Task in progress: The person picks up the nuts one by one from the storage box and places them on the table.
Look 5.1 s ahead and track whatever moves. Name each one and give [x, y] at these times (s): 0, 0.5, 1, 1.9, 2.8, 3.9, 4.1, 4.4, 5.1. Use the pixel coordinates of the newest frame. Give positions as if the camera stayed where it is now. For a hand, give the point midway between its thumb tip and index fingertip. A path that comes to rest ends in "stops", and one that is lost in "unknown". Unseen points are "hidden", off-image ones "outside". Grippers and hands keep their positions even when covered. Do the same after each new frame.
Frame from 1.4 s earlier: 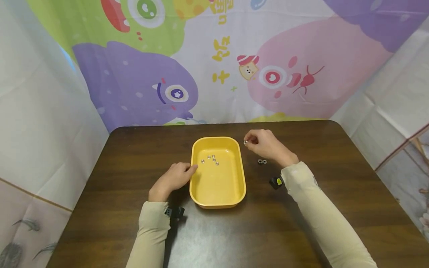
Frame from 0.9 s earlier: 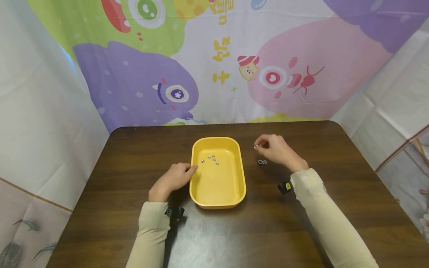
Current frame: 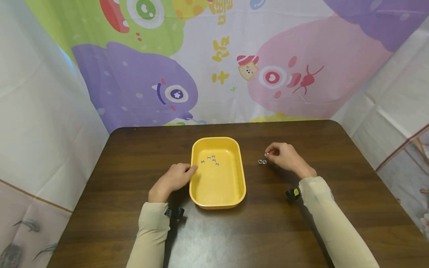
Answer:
right hand: [262, 154] [265, 158] [265, 160] [264, 161] [259, 153] [238, 143] [231, 141] [223, 140] [216, 142]

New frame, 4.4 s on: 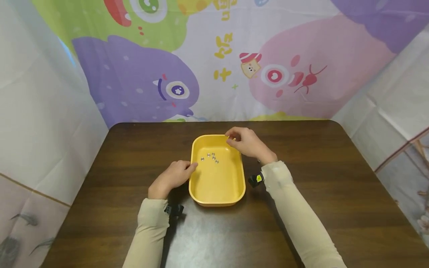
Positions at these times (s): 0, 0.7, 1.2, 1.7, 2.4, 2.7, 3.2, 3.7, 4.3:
right hand: [224, 138] [216, 140] [212, 144] [212, 142] [213, 151] [213, 154] [214, 161] [213, 162] [211, 155]

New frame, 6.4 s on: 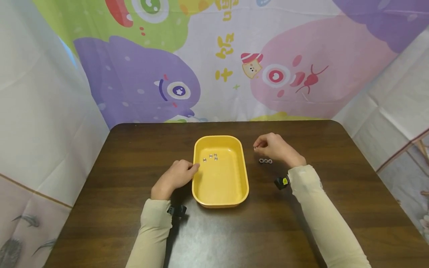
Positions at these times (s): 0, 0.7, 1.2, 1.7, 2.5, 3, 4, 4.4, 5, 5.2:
small silver hex nut: [255, 149] [265, 155] [270, 156] [273, 158] stops
right hand: [251, 149] [262, 154] [266, 156] [269, 158] [269, 160] [269, 160] [270, 158] [263, 140] [243, 140] [238, 141]

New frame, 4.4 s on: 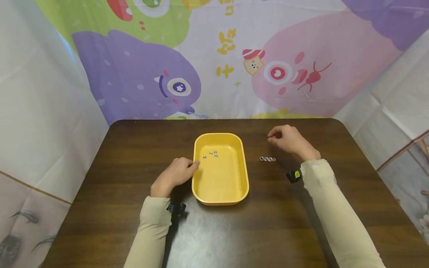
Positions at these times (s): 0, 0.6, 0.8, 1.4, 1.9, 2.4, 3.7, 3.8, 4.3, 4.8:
right hand: [264, 138] [244, 138] [239, 139] [225, 139] [218, 138] [210, 144] [204, 156] [205, 157] [207, 157] [206, 152]

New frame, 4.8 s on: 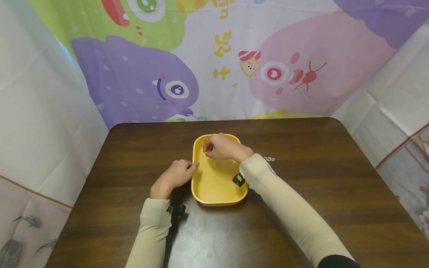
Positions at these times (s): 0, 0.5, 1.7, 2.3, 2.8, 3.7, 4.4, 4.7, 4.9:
small silver hex nut: [204, 153] [218, 147] [252, 148] [264, 153] [272, 155] [276, 160] stops
right hand: [205, 153] [216, 147] [248, 148] [259, 151] [267, 155] [271, 159] stops

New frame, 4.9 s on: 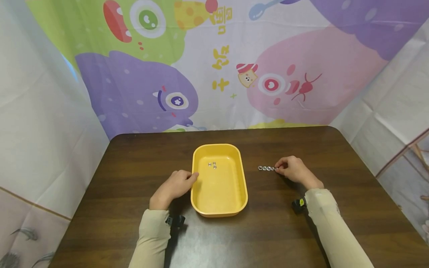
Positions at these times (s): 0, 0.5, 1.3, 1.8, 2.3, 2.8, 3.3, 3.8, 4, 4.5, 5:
right hand: [271, 167] [271, 167] [271, 167] [271, 167] [273, 163] [268, 151] [259, 146] [244, 144] [237, 144] [225, 143] [217, 145]

